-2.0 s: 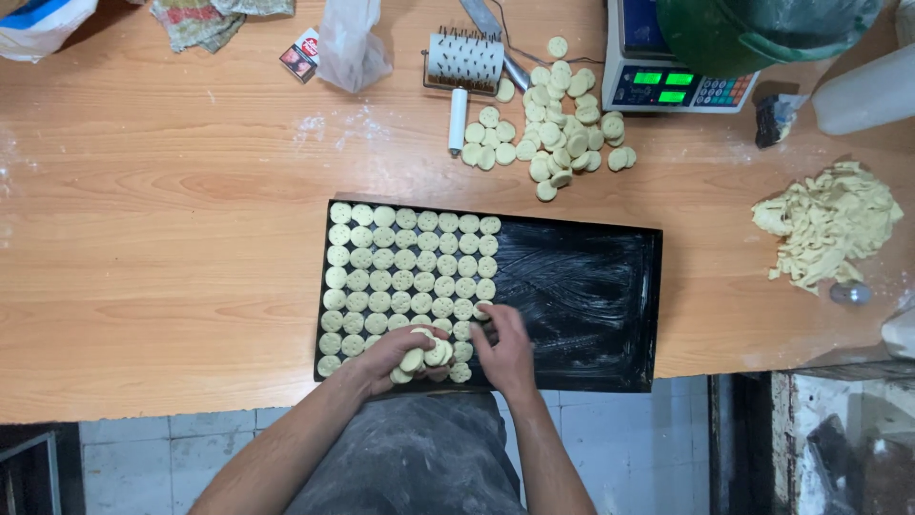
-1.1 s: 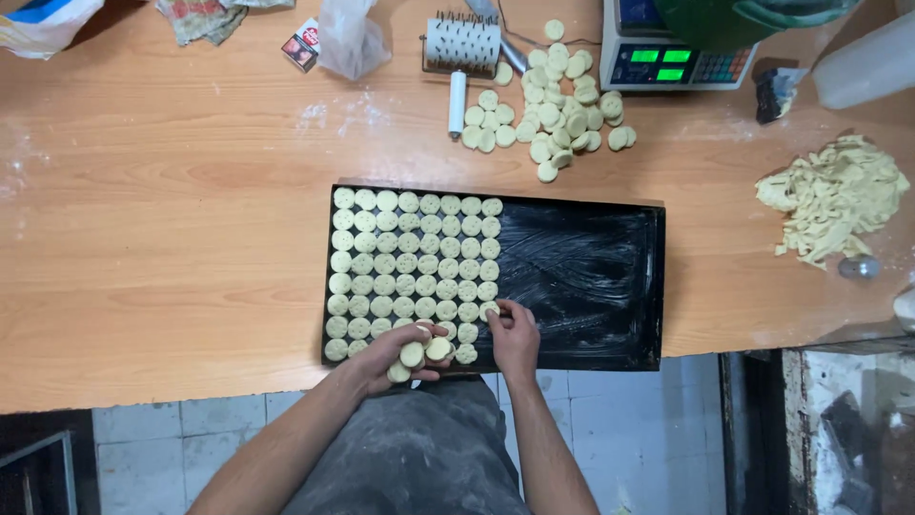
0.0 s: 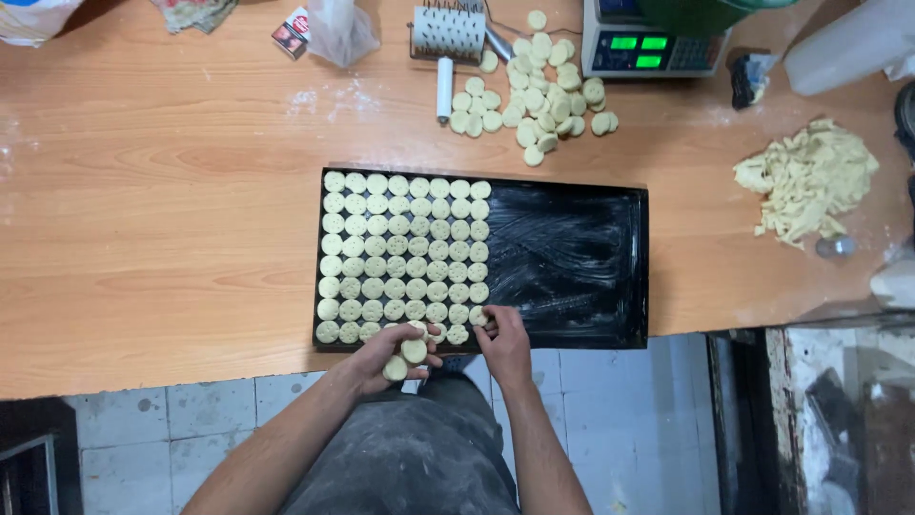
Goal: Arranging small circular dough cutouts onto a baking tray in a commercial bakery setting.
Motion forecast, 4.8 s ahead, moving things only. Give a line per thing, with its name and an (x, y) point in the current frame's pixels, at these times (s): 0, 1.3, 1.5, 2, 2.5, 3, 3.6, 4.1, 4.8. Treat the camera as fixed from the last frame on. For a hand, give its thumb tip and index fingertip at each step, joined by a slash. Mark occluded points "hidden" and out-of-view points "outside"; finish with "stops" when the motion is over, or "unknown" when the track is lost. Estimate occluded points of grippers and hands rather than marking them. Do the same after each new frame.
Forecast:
small handful of dough discs: (407, 356) (420, 357) (423, 346) (450, 308) (449, 237) (462, 246) (455, 259) (459, 252) hidden
round dough disc: hidden (479, 331) (477, 338) (474, 348) (471, 357) stops
round dough disc: hidden hidden hidden (456, 296) (499, 210) stops
round dough disc: hidden hidden hidden hidden hidden (471, 254) (492, 222) stops
round dough disc: hidden hidden hidden hidden hidden hidden hidden (474, 245) (500, 235)
left hand: (420, 329)/(438, 331) (420, 327)/(437, 329) (426, 313)/(444, 316) (446, 263)/(480, 290) (451, 218)/(472, 227) (465, 236)/(475, 242) (466, 249)/(469, 245) (465, 234)/(473, 236) (460, 239)/(471, 244)
right hand: (476, 330)/(483, 314) (488, 343)/(498, 332) (480, 340)/(495, 339) (471, 287)/(478, 269) (507, 195)/(516, 198) (494, 205)/(507, 190) (496, 223)/(502, 201) (492, 216)/(499, 201) (492, 244)/(502, 224)

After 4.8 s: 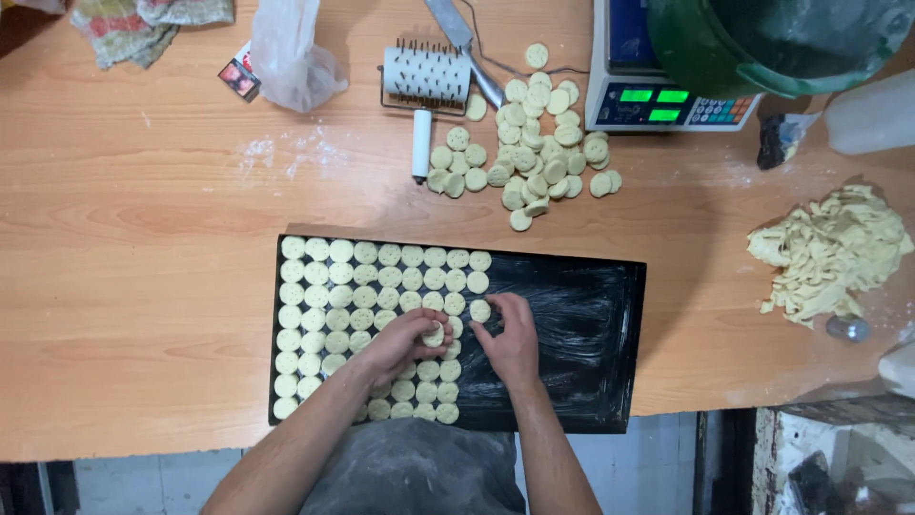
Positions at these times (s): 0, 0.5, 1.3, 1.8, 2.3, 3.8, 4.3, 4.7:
large handful of dough discs: (465, 164) (465, 164) (465, 164) (493, 165) (485, 175) (433, 188) (429, 182) (412, 205)
round dough disc: (480, 310) (473, 303) (482, 287) stops
round dough disc: (432, 335) (447, 335) (476, 322) (480, 307) stops
left hand: (434, 318)/(447, 319) (428, 297)/(450, 306) (430, 301)/(441, 313) (465, 170)/(468, 130) (467, 181)/(473, 145) (425, 166)/(434, 163) (421, 158)/(448, 159) (395, 174)/(418, 167)
right hand: (469, 324)/(483, 303) (466, 323)/(475, 304) (480, 326)/(498, 320) (501, 199)/(505, 116) (503, 184)/(485, 154) (480, 195)/(469, 183) (441, 194)/(421, 170) (460, 207)/(488, 161)

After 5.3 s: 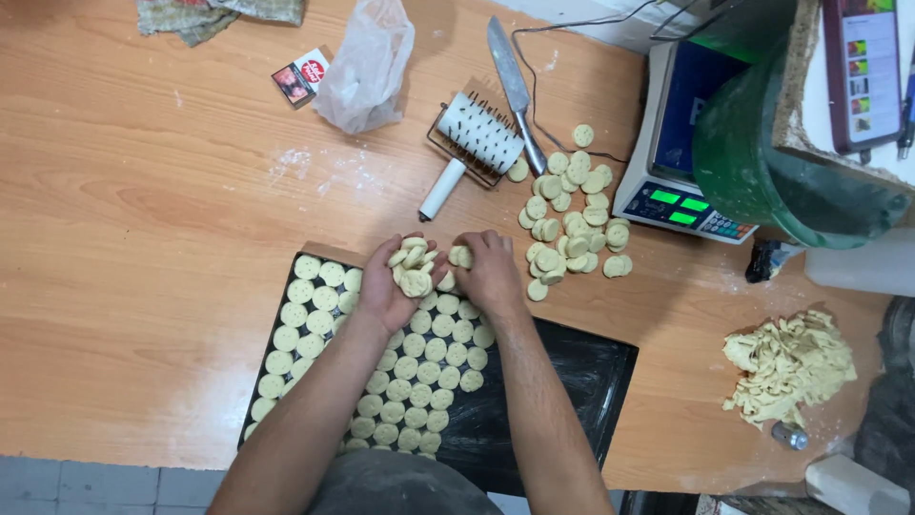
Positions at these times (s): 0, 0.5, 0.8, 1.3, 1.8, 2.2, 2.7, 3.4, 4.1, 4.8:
large handful of dough discs: (413, 267) (407, 269) (385, 267) (384, 267) (398, 274) (414, 283) (422, 290) (435, 293) (421, 306) (339, 399)
left hand: (395, 240)/(421, 237) (392, 238)/(423, 234) (366, 241)/(395, 228) (369, 244)/(397, 232) (382, 247)/(411, 236) (401, 256)/(429, 246) (411, 260)/(436, 251) (434, 263)/(467, 267) (413, 271)/(443, 271) (331, 360)/(369, 359)
right hand: (457, 269)/(461, 243) (438, 272)/(449, 239) (430, 275)/(471, 266) (452, 260)/(467, 237) (485, 251)/(497, 230) (522, 269)/(552, 237) (512, 272)/(530, 249) (432, 312)/(436, 260) (482, 279)/(509, 259) (370, 268)/(386, 251)

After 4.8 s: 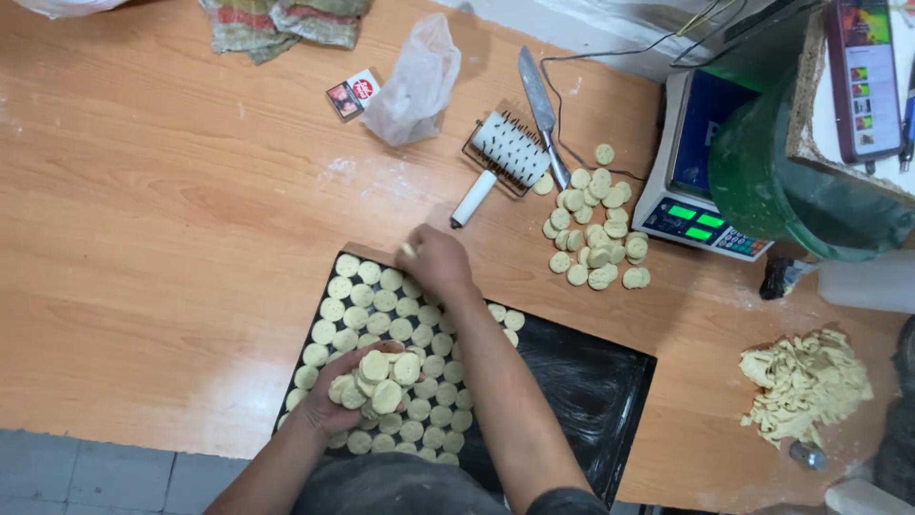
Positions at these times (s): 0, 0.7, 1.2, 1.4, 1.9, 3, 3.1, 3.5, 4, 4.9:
large handful of dough discs: (375, 383) (415, 438) (420, 450) (432, 449) (433, 441) (426, 433) (426, 436) (425, 440) (436, 437) (443, 449)
round dough disc: hidden (533, 443) (522, 434) (526, 433) (514, 456) (513, 443) (512, 442) (510, 432) stops
left hand: (367, 347)/(402, 348) (410, 395)/(445, 398) (410, 411)/(446, 414) (422, 413)/(456, 415) (429, 404)/(463, 409) (423, 396)/(457, 401) (423, 398)/(458, 404) (421, 401)/(457, 407) (429, 400)/(462, 404) (439, 413)/(472, 419)
right hand: (402, 265)/(416, 251) (510, 407)/(526, 403) (505, 422)/(518, 396) (510, 418)/(519, 397) (492, 445)/(514, 420) (493, 442)/(515, 425) (495, 434)/(516, 419) (503, 439)/(519, 421) (485, 448)/(502, 430) (494, 436)/(509, 423)

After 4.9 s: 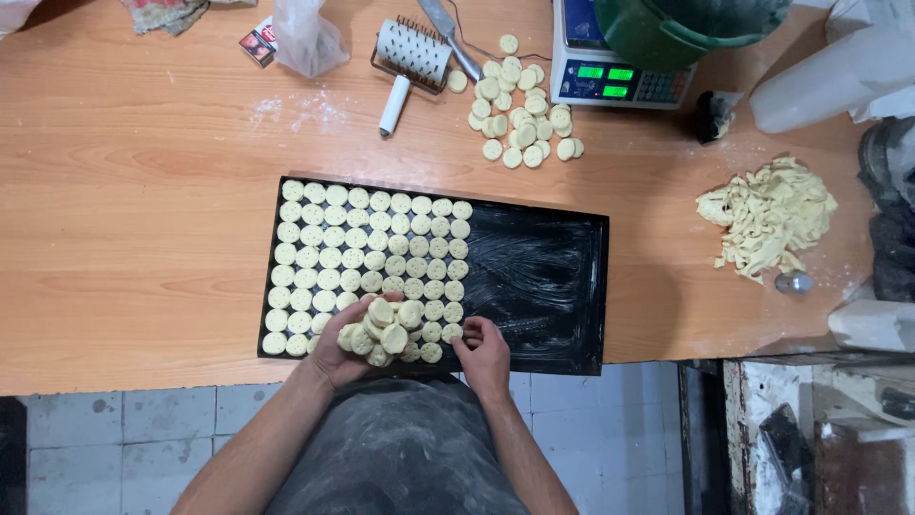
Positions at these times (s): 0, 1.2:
large handful of dough discs: (383, 329) (405, 323)
left hand: (372, 295)/(406, 297) (396, 289)/(428, 291)
right hand: (452, 336)/(466, 322) (452, 344)/(471, 342)

